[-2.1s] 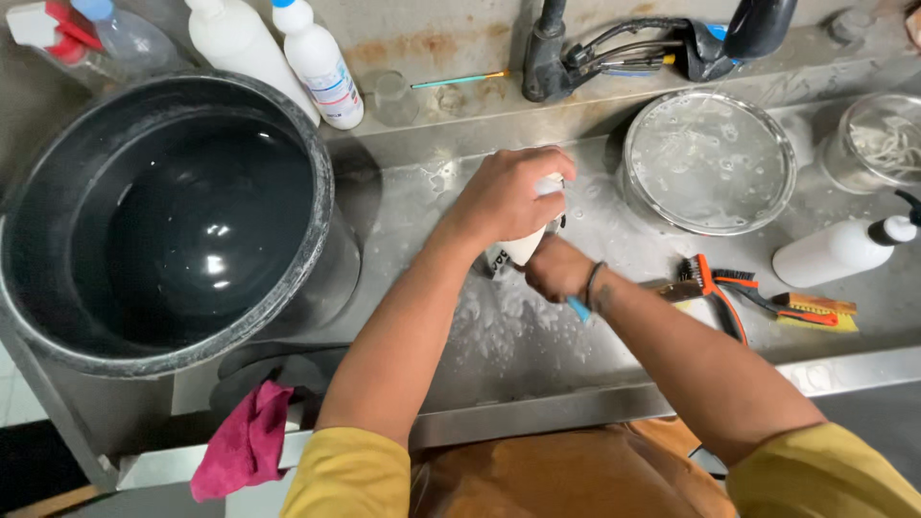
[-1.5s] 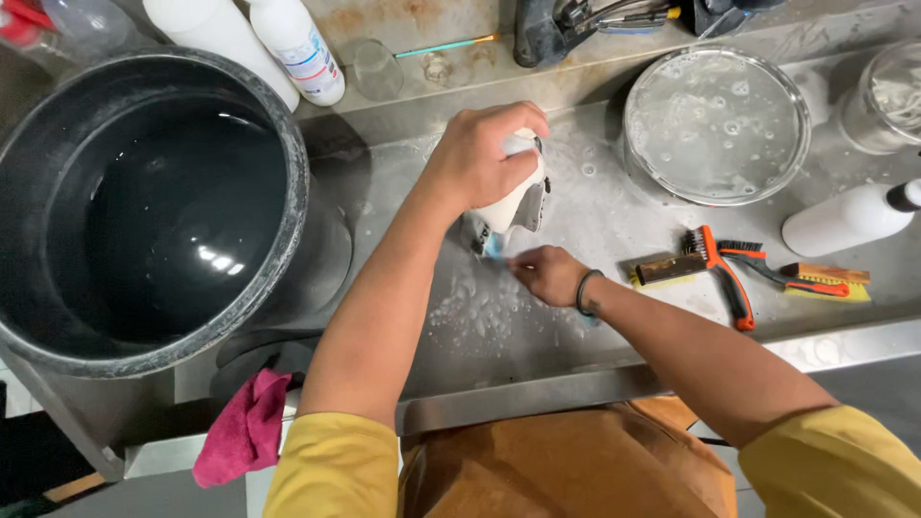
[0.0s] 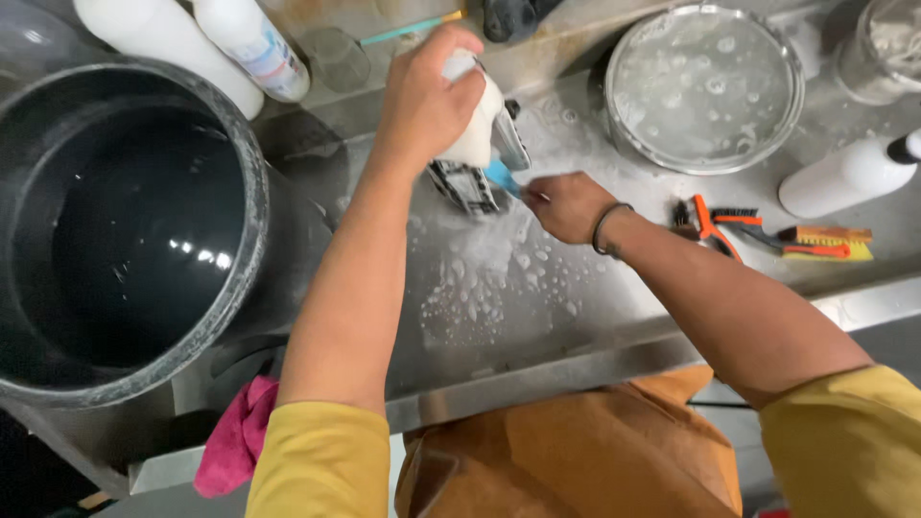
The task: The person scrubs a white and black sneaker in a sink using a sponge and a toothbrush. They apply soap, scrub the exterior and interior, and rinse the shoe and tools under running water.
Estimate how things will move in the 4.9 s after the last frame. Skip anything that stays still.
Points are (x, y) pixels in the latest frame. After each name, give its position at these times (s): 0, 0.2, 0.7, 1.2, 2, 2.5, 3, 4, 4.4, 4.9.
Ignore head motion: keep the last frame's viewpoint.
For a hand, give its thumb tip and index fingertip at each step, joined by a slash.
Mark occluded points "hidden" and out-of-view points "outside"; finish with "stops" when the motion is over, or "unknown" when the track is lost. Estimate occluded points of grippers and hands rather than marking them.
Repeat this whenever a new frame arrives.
white and black sneaker: (475, 144) (471, 141) (475, 148) (482, 146) (479, 149) (487, 170) (514, 223) (514, 213) (485, 189) (470, 174)
light blue scrub brush: (515, 187) (516, 213) (522, 176) (500, 241) (527, 197) (519, 241) hidden hidden (637, 232) (704, 106)
left hand: (471, 85)/(481, 60) (464, 85)/(475, 65) (481, 92)/(489, 70) (488, 82)/(496, 64) (484, 86)/(494, 65) (498, 115)/(507, 94) (534, 184)/(548, 157) (535, 184)/(544, 158) (484, 160)/(495, 139) (466, 151)/(467, 117)
right hand: (528, 204)/(531, 214) (543, 238)/(542, 241) (560, 219)/(535, 182) (518, 258)/(518, 267) (557, 240)/(539, 202) (554, 263)/(554, 267) (547, 261)/(539, 258) (545, 254)/(529, 247) (664, 251)/(655, 261) (722, 125)/(721, 91)

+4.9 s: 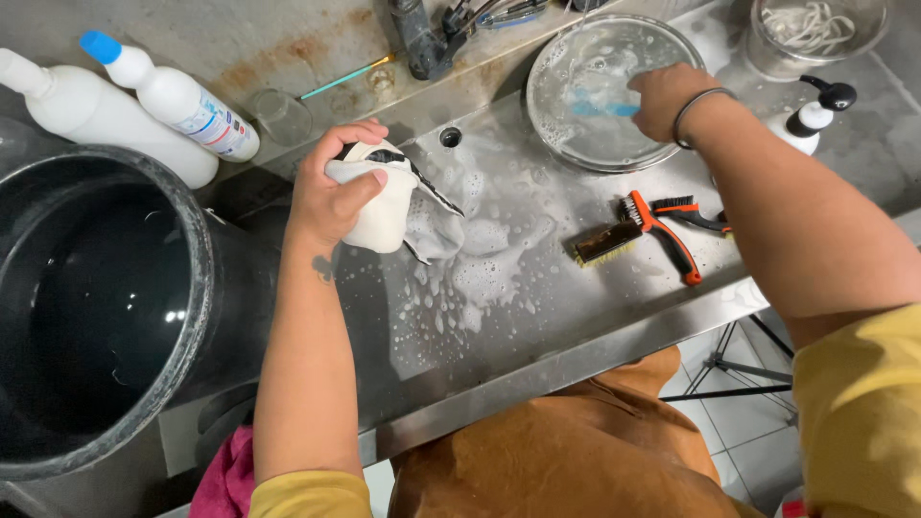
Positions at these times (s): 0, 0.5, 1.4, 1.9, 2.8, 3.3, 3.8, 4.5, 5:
white and black sneaker: (391, 204) (380, 199) (377, 200) (376, 206) (417, 224) (384, 211) stops
light blue scrub brush: (619, 108) (614, 107) (603, 104) (603, 104) (475, 242) (502, 265) (519, 273) stops
black faucet lever: (452, 52) (452, 52) (452, 52) (452, 52) (452, 52) (452, 52) (442, 39) (440, 26) (440, 26)
left hand: (382, 184)/(379, 153) (370, 175)/(360, 149) (370, 194)/(371, 169) (371, 197)/(367, 170) (443, 218)/(434, 175) (392, 193)/(381, 154) (385, 200)/(383, 167) (399, 202)/(396, 167) (392, 199)/(392, 165)
right hand: (639, 122)/(635, 92) (558, 112)/(555, 113) outside (575, 39)/outside (526, 275)/(500, 252) (540, 279)/(534, 276) (451, 34)/(436, 36) outside (473, 35)/(448, 26)

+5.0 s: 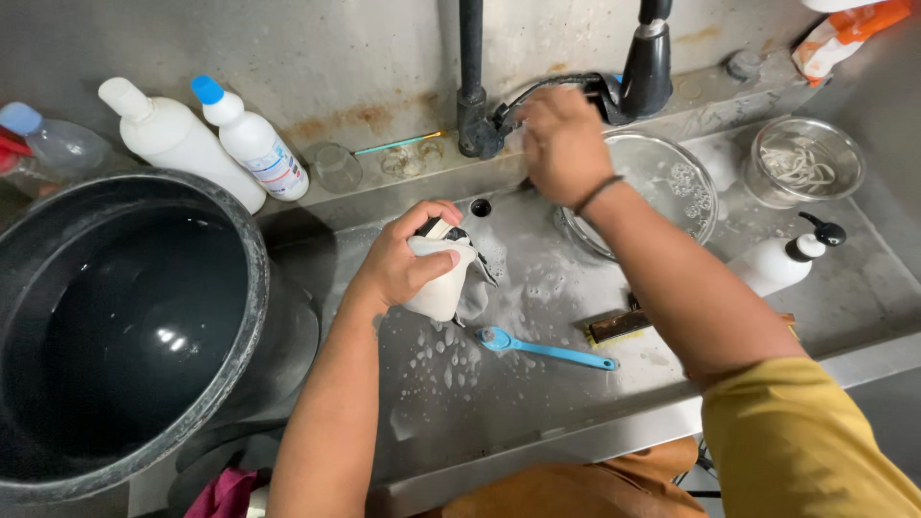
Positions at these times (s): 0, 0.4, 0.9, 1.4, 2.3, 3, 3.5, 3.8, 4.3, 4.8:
white and black sneaker: (445, 276) (441, 272) (447, 276) (441, 272) (423, 268) (438, 271) (439, 268) (442, 267) (429, 261) (432, 264)
light blue scrub brush: (547, 350) (547, 350) (547, 350) (547, 350) (597, 273) (549, 207) (522, 208) (513, 208) (622, 216) (567, 312)
left hand: (451, 266)/(455, 236) (444, 263)/(444, 235) (454, 268)/(455, 239) (454, 265)/(448, 231) (426, 252)/(418, 223) (446, 258)/(439, 225) (448, 257)/(441, 222) (449, 255)/(441, 221) (433, 247)/(425, 216) (429, 251)/(429, 220)
right hand: (539, 138)/(518, 127) (550, 21)/outside (501, 136)/(482, 103) (518, 237)/(516, 198) (627, 299)/(612, 277) (570, 246)/(575, 229) (556, 240)/(554, 231) (548, 242)/(546, 233) (639, 237)/(634, 216) (621, 336)/(591, 319)

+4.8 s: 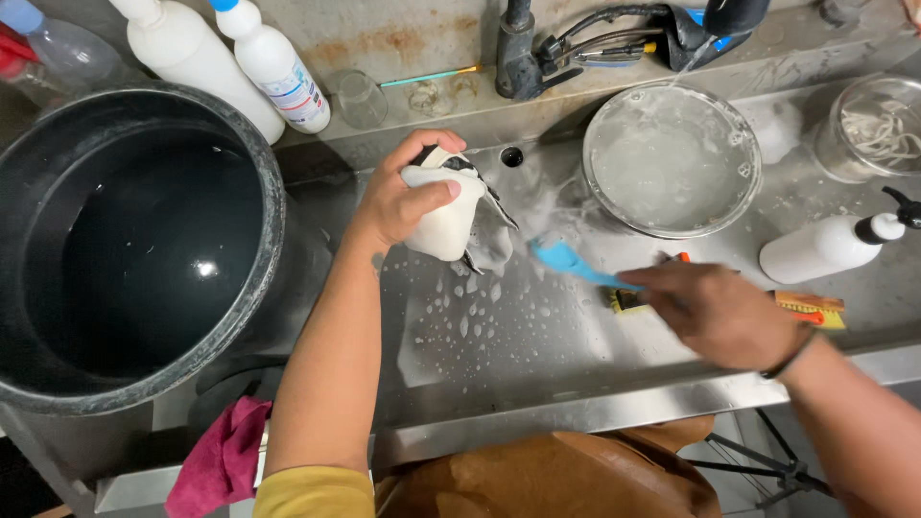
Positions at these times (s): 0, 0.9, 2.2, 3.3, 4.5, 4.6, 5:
white and black sneaker: (455, 213) (484, 248) (488, 259) (494, 261) (498, 246) (508, 254) (510, 243)
light blue scrub brush: (597, 276) (540, 322) (495, 284) (513, 284) (523, 283) (521, 260) (533, 269)
left hand: (453, 198)/(455, 163) (505, 247)/(513, 208) (508, 255)/(512, 219) (512, 260)/(515, 228) (520, 246)/(520, 212) (534, 251)/(540, 214) (536, 241)/(543, 205)
right hand: (652, 308)/(620, 286) (493, 295)/(488, 290) (504, 313)/(501, 303) (523, 297)/(515, 294) (538, 305)/(531, 303) (522, 279)/(515, 279) (506, 291)/(505, 291)

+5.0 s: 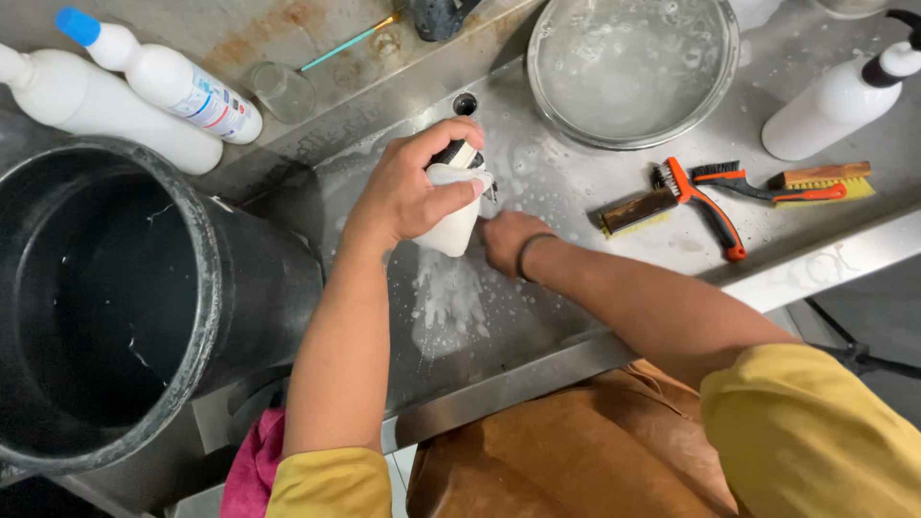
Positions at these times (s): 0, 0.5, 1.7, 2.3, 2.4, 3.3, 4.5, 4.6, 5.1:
white and black sneaker: (453, 206) (447, 200) (417, 199) (419, 209) (414, 205) (452, 202) (421, 196) (424, 197) (404, 213)
light blue scrub brush: (502, 224) (519, 234) (497, 237) (466, 240) (491, 245) hidden (486, 232) (481, 209) (469, 242)
left hand: (480, 196)/(478, 154) (470, 190)/(463, 147) (436, 191)/(429, 150) (441, 205)/(434, 162) (431, 198)/(421, 156) (473, 195)/(475, 157) (431, 188)/(435, 146) (436, 187)/(439, 146) (413, 206)/(418, 166)
right hand: (488, 251)/(490, 251) (561, 256)/(548, 257) (535, 259)/(535, 263) (491, 279)/(481, 273) (523, 266)/(514, 265) (510, 246)/(489, 234) (530, 267)/(506, 251) (516, 238)/(493, 231) (503, 276)/(489, 263)

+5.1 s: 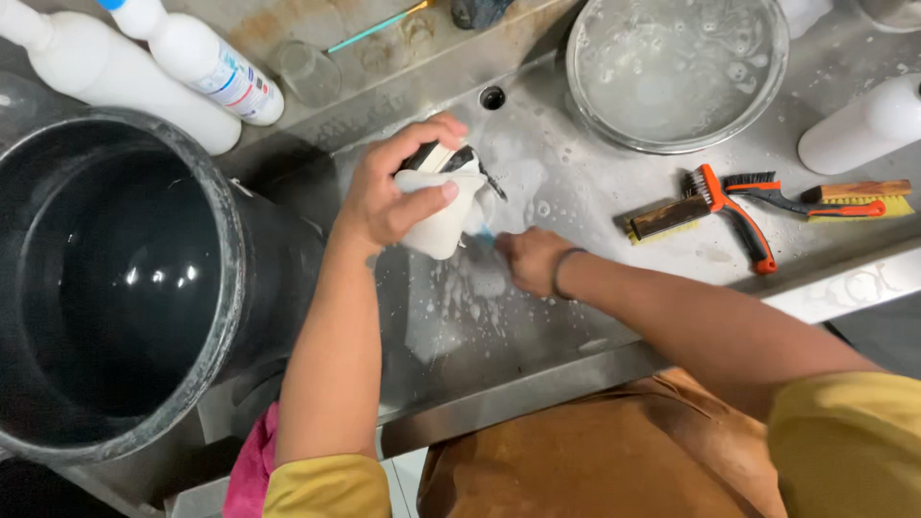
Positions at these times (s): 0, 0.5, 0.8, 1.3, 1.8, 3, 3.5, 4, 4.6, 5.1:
white and black sneaker: (440, 204) (453, 181) (485, 170) (509, 171) (483, 167) (465, 182) (419, 158) (401, 134) (378, 149) (437, 217)
light blue scrub brush: (488, 237) (509, 215) (518, 205) (515, 204) (512, 203) (488, 240) (611, 141) (583, 190) (648, 122) (743, 77)
left hand: (452, 197)/(457, 156) (464, 167)/(465, 128) (514, 145)/(516, 116) (548, 143)/(549, 120) (506, 149)/(511, 114) (480, 162)/(485, 122) (403, 127)/(407, 92) (380, 95)/(384, 66) (308, 117)/(314, 95) (360, 196)/(356, 184)
right hand: (522, 274)/(506, 260) (558, 248)/(525, 226) (561, 230)/(540, 228) (564, 227)/(550, 226) (552, 236)/(521, 215) (495, 250)/(497, 264) (652, 161)/(631, 154) (622, 211)/(606, 201) (693, 140)/(681, 147) (739, 94)/(726, 106)

